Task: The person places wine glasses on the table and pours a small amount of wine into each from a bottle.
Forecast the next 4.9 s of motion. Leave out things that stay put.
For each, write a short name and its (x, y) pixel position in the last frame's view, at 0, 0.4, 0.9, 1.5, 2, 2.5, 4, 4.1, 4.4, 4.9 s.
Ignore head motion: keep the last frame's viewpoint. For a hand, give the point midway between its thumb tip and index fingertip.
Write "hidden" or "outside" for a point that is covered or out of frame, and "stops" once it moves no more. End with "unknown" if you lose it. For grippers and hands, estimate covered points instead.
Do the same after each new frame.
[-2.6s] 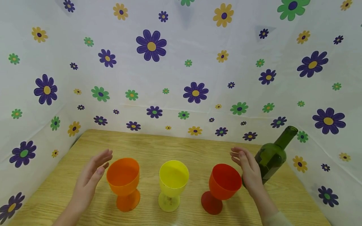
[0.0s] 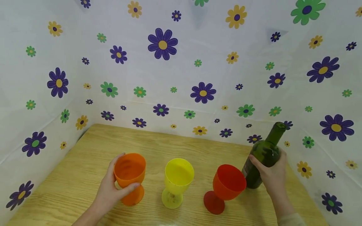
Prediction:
green glass wine bottle: (263, 157) (245, 144) (214, 133) (196, 140) (188, 140) stops
right hand: (262, 149) (240, 139) (213, 134) (191, 138) (182, 142) (178, 143) (175, 143) unknown

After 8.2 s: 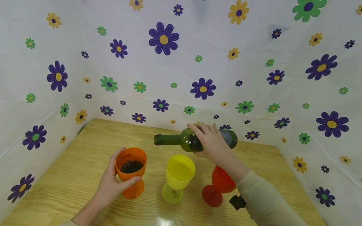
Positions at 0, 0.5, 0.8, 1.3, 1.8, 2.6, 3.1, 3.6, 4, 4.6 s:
green glass wine bottle: (199, 139) (211, 141) (218, 142) (226, 142) (229, 141) (228, 140) (228, 140) (229, 139) stops
left hand: (135, 160) (132, 159) (130, 157) (164, 164) (183, 165) stops
right hand: (191, 139) (204, 141) (210, 142) (217, 142) stops

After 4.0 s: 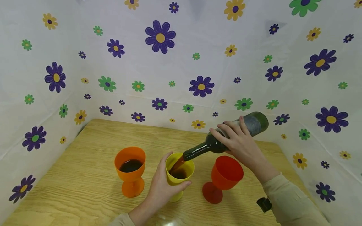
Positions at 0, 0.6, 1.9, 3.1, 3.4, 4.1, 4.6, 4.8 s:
green glass wine bottle: (228, 136) (230, 136) (226, 139) (231, 142) (237, 143) (253, 149) (263, 156) (267, 158)
right hand: (217, 140) (218, 140) (216, 142) (222, 142) (229, 142) (245, 147) (254, 152) (257, 155)

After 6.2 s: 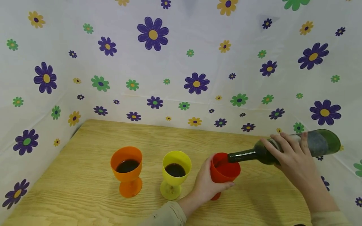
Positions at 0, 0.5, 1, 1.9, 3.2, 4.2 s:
green glass wine bottle: (284, 149) (288, 148) (290, 146) (293, 141) (290, 137) (282, 156)
right hand: (266, 153) (269, 152) (271, 152) (273, 147) (265, 144) (261, 153)

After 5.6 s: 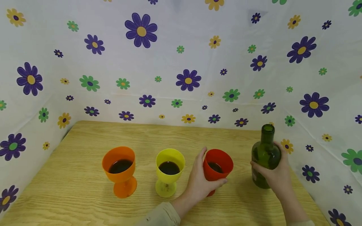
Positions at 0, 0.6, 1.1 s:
left hand: (216, 159) (217, 155) (208, 147)
right hand: (262, 149) (268, 145) (269, 145)

